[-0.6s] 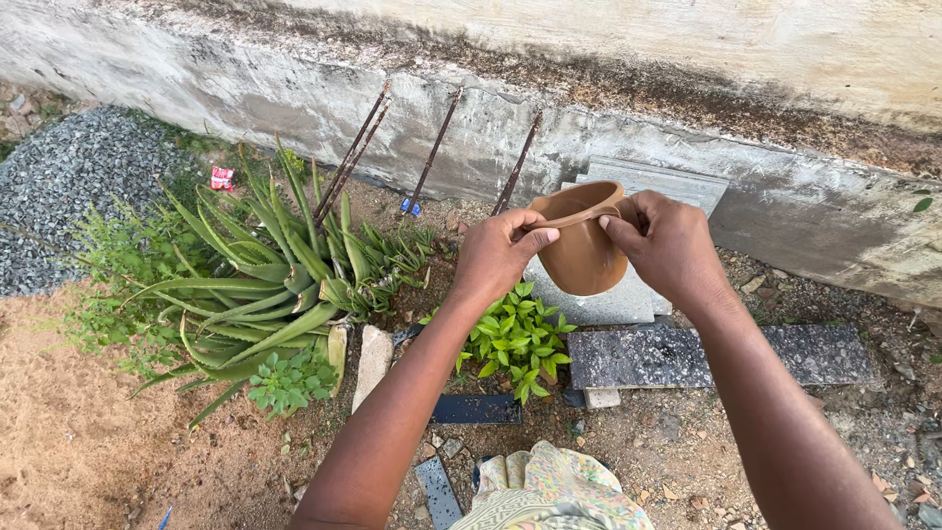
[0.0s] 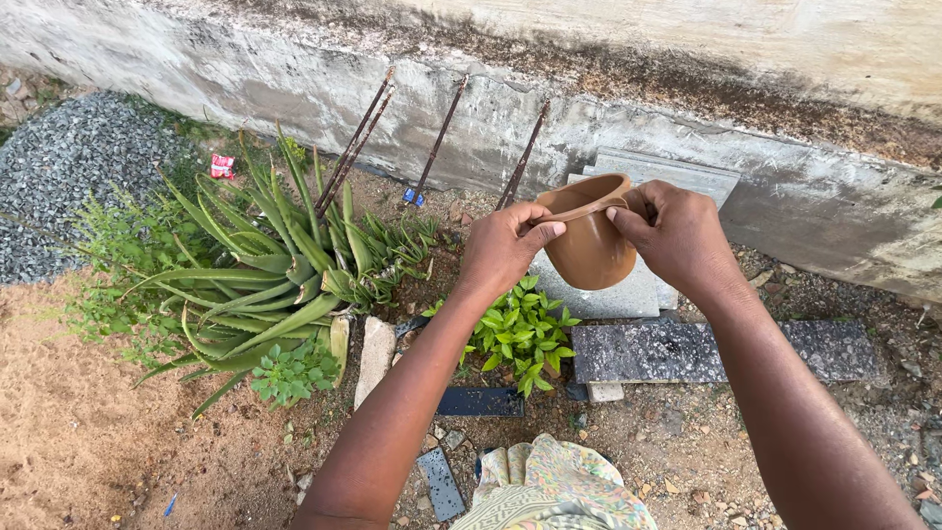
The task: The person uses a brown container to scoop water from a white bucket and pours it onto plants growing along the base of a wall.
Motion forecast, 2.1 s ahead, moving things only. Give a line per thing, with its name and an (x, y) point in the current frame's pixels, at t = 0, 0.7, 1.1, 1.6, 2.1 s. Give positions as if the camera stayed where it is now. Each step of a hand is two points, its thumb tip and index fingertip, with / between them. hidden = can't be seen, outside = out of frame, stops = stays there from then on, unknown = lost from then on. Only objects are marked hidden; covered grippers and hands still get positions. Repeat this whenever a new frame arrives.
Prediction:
brown plastic mug: (587, 234) (598, 230) (613, 243) (613, 263) (659, 244)
left hand: (561, 229)/(552, 221) (572, 227)/(559, 217) (584, 239)/(573, 224) (583, 260)/(575, 249) (642, 254)/(622, 232)
right hand: (617, 216)/(631, 216) (626, 211)/(643, 211) (642, 226)/(658, 227) (637, 247)/(647, 247) (695, 252)/(707, 255)

